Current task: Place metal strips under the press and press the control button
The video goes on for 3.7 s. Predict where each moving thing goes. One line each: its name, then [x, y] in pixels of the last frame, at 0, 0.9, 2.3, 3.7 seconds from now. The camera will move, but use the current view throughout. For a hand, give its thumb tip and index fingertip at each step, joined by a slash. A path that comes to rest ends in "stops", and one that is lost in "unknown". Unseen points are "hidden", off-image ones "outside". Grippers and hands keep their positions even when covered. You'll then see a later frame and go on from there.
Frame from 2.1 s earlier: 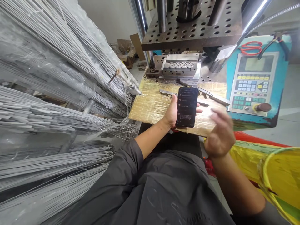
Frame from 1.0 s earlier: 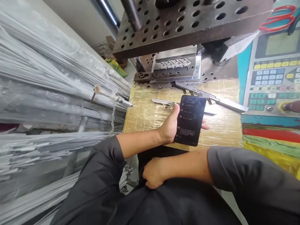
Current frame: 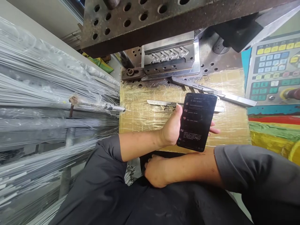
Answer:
right hand: [158, 182]/[154, 179] [155, 181]/[152, 176] [154, 179]/[150, 173] [158, 180]/[151, 174]

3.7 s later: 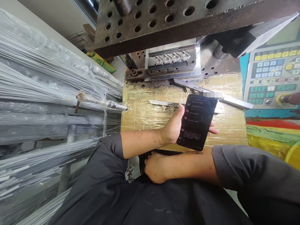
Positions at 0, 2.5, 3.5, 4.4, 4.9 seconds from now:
black smartphone: [197, 122] [203, 124] [197, 122] stops

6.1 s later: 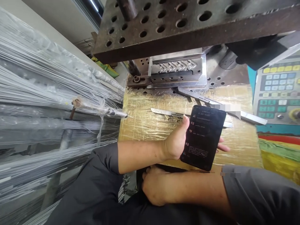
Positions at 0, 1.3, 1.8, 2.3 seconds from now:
black smartphone: [203, 137] [205, 135] [186, 213] [162, 215]
left hand: [181, 113]/[224, 132] [187, 113]/[228, 132] [152, 172]/[207, 220] [135, 185]/outside
right hand: [156, 199]/[149, 188] [181, 209]/[173, 200] outside/[198, 213] outside

